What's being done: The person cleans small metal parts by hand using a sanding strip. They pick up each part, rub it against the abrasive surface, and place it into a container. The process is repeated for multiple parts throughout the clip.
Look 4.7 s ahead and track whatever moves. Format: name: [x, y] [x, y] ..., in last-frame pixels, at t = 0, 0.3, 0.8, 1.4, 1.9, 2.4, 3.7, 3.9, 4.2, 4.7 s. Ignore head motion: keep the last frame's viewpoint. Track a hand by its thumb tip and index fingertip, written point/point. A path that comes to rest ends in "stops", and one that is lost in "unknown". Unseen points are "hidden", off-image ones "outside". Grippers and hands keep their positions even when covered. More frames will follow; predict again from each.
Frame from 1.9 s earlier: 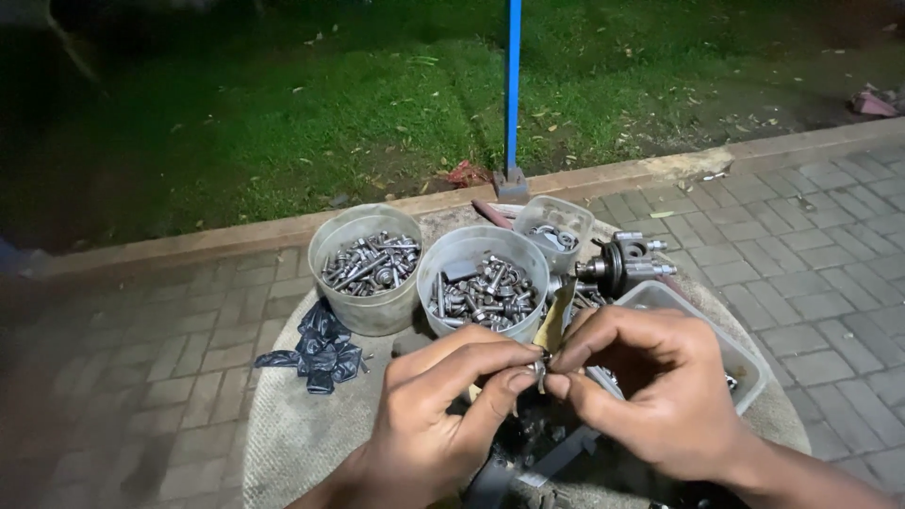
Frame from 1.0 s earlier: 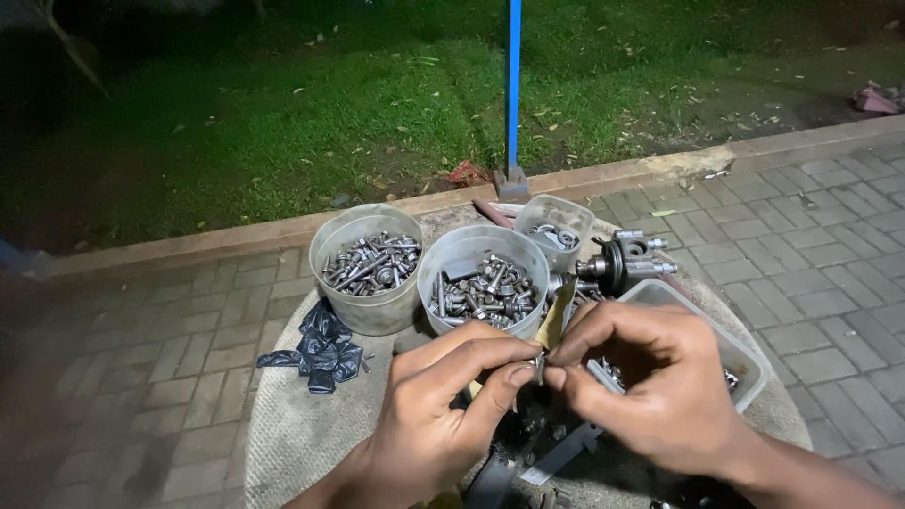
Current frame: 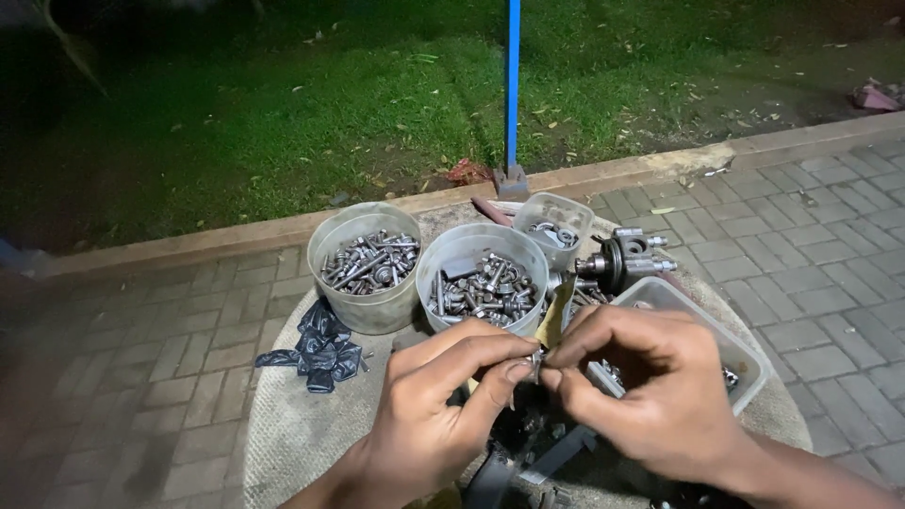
right hand: [541, 373]/[553, 376] [548, 362]/[563, 369] [543, 368]/[558, 378] [543, 364]/[556, 374] [537, 372]/[549, 381] [543, 362]/[558, 360] [552, 378]/[569, 382] [551, 380]/[567, 383] [554, 372]/[572, 372] [551, 378]/[568, 383]

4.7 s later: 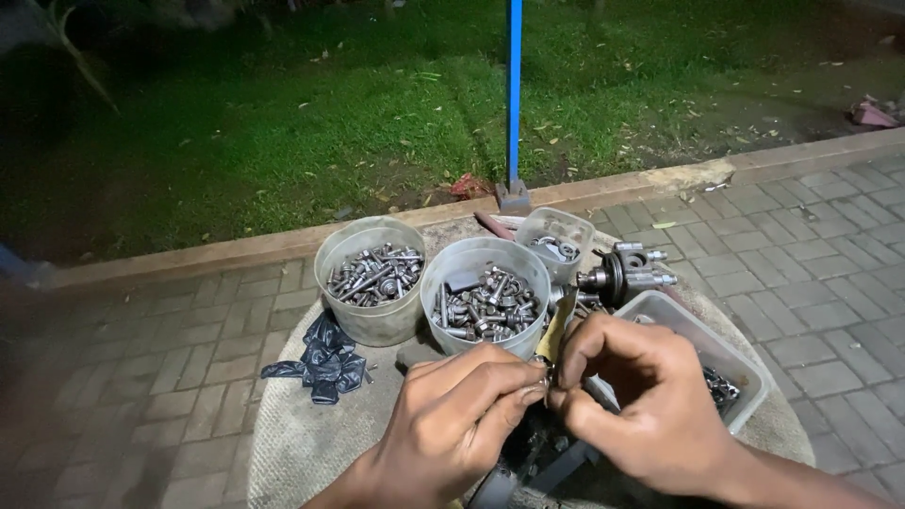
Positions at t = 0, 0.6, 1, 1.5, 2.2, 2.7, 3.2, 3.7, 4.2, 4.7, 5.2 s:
right hand: [553, 388]/[570, 393] [559, 391]/[565, 392] [556, 390]/[566, 393] [562, 383]/[573, 388] [558, 388]/[571, 392] [556, 387]/[572, 390] [560, 376]/[566, 380] [568, 382]/[563, 389] [571, 377]/[569, 382] [563, 386]/[563, 391] [567, 377]/[568, 383]

